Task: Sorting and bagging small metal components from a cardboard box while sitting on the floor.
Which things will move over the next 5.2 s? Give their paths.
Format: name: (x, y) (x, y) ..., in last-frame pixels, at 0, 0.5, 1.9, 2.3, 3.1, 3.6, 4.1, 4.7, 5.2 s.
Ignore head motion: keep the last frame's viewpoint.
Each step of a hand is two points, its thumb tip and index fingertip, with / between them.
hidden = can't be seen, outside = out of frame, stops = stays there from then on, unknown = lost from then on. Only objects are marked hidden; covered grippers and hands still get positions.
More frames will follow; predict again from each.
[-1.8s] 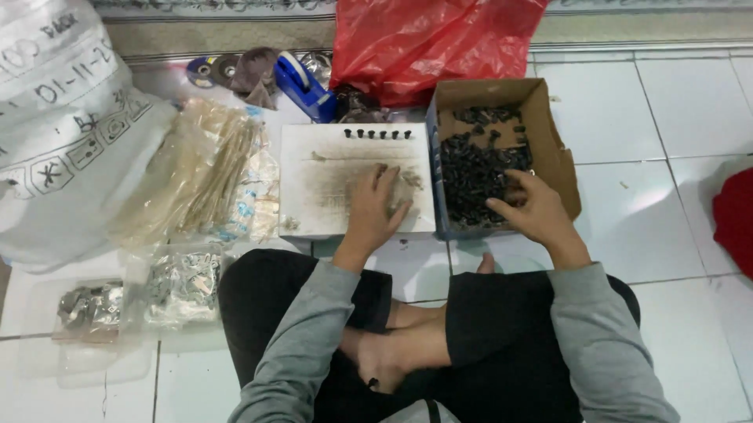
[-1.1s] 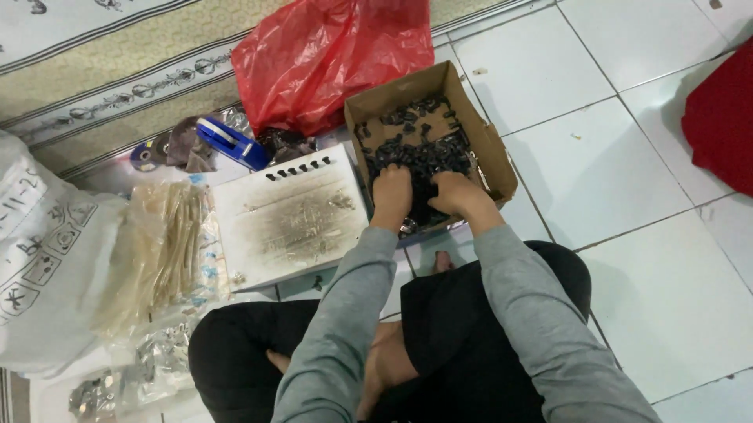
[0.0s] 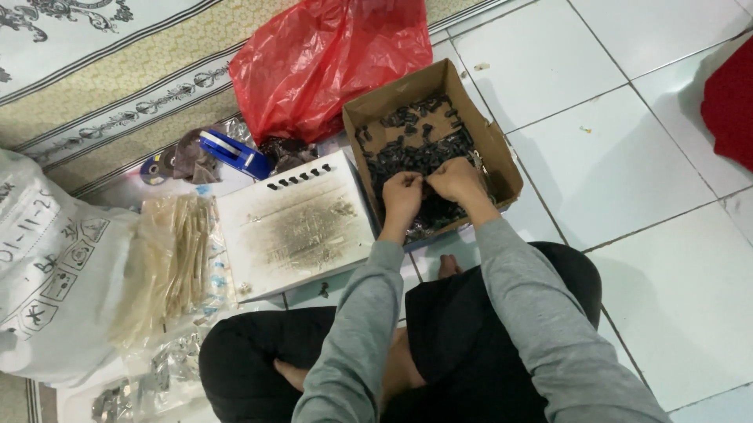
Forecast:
small black plastic piece: hidden hidden hidden (432, 165) (326, 212) (325, 217) (324, 220) (323, 216) (253, 197)
left hand: (419, 179)/(419, 177) (424, 180)/(431, 178) (420, 184)/(428, 193) (388, 187)/(390, 180) (303, 230)/(310, 224) (309, 224)/(314, 217) (309, 227)/(313, 220) (307, 225)/(310, 218) (245, 223)/(225, 206)
right hand: (437, 178)/(437, 180) (443, 177)/(446, 180) (452, 175)/(459, 178) (437, 163)/(437, 164) (320, 214)/(321, 217) (322, 217)/(321, 220) (320, 221)/(320, 226) (318, 216)/(319, 217) (245, 204)/(242, 199)

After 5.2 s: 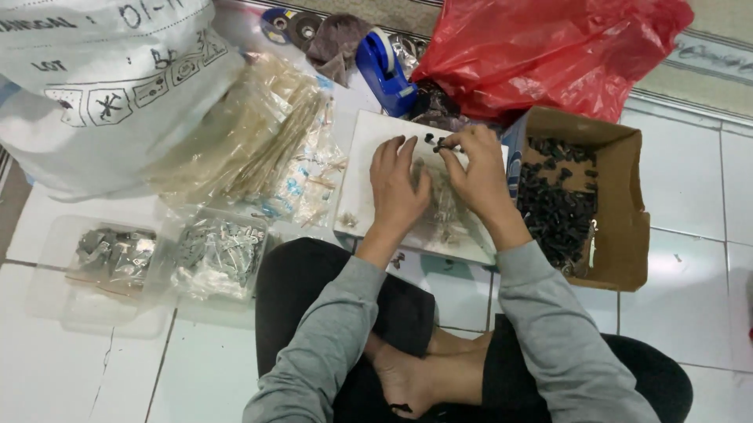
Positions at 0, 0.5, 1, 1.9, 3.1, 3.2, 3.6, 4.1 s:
small black plastic piece: (439, 147) (413, 137) (415, 135) (408, 147) stops
left hand: (423, 168)/(416, 137) (418, 171)/(399, 136) (421, 172)/(402, 135) (510, 245)/(517, 237) (549, 234)/(539, 234) (552, 234)/(541, 235) (550, 248)/(548, 242) (554, 254)/(552, 252)
right hand: (440, 150)/(443, 144) (414, 137)/(418, 131) (415, 141)/(417, 131) (577, 261)/(587, 240) (570, 245)/(561, 244) (570, 244)/(558, 246) (558, 242)/(552, 253) (571, 253)/(566, 259)

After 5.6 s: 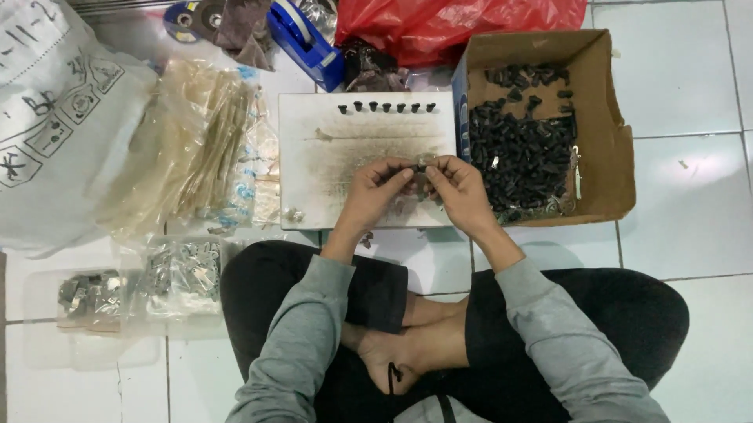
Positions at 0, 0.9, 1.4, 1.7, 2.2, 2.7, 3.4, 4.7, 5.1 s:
small black plastic piece: (419, 169) (423, 171) (409, 146) (331, 100) (322, 100) (328, 110) stops
left hand: (409, 172)/(413, 166) (418, 174)/(419, 166) (402, 159)/(398, 141) (321, 141)/(288, 109) (325, 140)/(299, 109) (330, 140)/(300, 112) (496, 201)/(509, 183) (512, 162)/(517, 157) (520, 171)/(519, 173)
right hand: (430, 170)/(424, 171) (429, 172)/(425, 171) (412, 150)/(411, 148) (325, 109)/(324, 102) (322, 105)/(321, 98) (327, 103)/(322, 88) (530, 190)/(534, 180) (548, 170)/(543, 179) (546, 171)/(542, 178)

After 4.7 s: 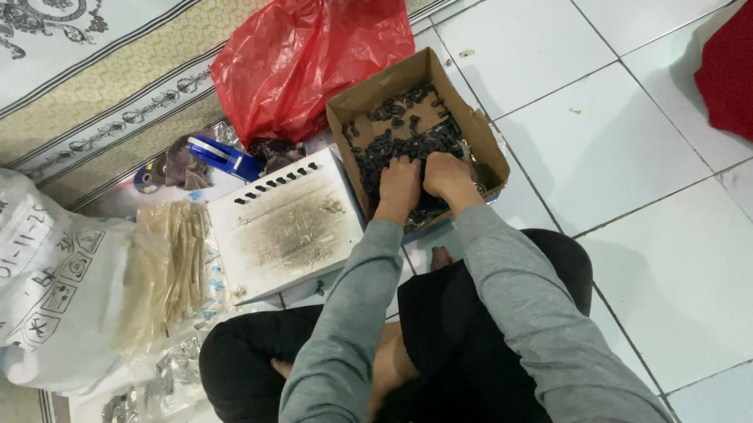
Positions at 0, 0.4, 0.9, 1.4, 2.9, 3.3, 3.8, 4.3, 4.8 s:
small black plastic piece: hidden hidden hidden hidden (310, 220) (310, 226) (306, 221) (219, 214) (228, 212)
left hand: (409, 176)/(413, 170) (413, 182)/(414, 184) (412, 180)/(413, 172) (409, 187)/(411, 188) (295, 231)/(297, 224) (298, 234)/(298, 227) (291, 230)/(290, 220) (214, 248)/(188, 238) (226, 243)/(204, 230)
right hand: (433, 172)/(438, 180) (434, 173)/(437, 179) (416, 171)/(422, 171) (432, 173)/(433, 173) (304, 226)/(303, 221) (302, 231)/(298, 228) (300, 232)/(301, 223) (212, 222)/(203, 219) (223, 217)/(216, 216)

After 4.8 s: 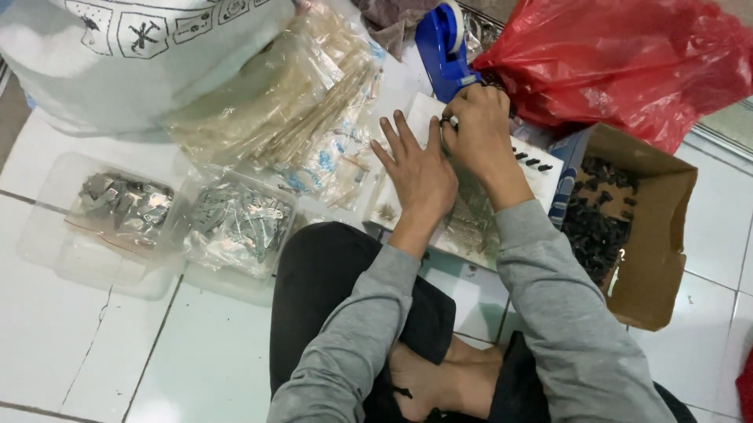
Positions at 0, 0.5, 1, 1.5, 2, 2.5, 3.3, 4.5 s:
small black plastic piece: (445, 120) (450, 141) stops
left hand: (440, 158)/(434, 121) (445, 159)/(438, 122) (487, 177)/(489, 151) (526, 273)/(537, 254) (502, 257)/(497, 247) (491, 254)/(472, 212) (587, 293)/(592, 281) (570, 281)/(570, 275)
right hand: (448, 125)/(448, 119) (468, 128)/(471, 112) (614, 257)/(621, 243) (595, 305)/(594, 290) (589, 313)/(587, 299) (597, 326)/(598, 306) (582, 296)/(577, 282) (580, 279)/(574, 276)

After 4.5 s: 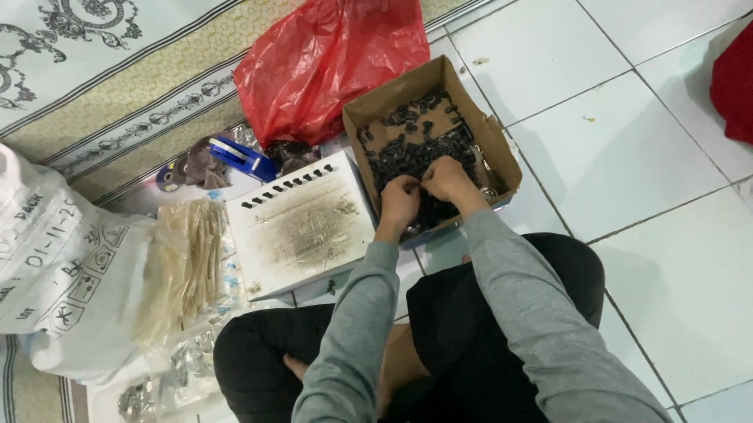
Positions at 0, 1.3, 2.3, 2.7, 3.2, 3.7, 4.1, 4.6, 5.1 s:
small black plastic piece: hidden (329, 215) (315, 220) (321, 218) (325, 222) (313, 217) (254, 208) (223, 213) (224, 214)
left hand: (415, 189)/(417, 184) (300, 231)/(311, 224) (316, 225)/(317, 219) (314, 223)/(313, 217) (313, 227)/(313, 219) (305, 222)/(306, 215) (231, 234)/(221, 216) (239, 236)/(217, 224) (245, 232)/(222, 219)
right hand: (426, 179)/(429, 179) (333, 218)/(330, 210) (318, 219)/(314, 218) (330, 220)/(329, 217) (337, 222)/(336, 223) (320, 220)/(323, 213) (258, 207)/(258, 204) (227, 213)/(223, 208) (229, 215)/(220, 209)

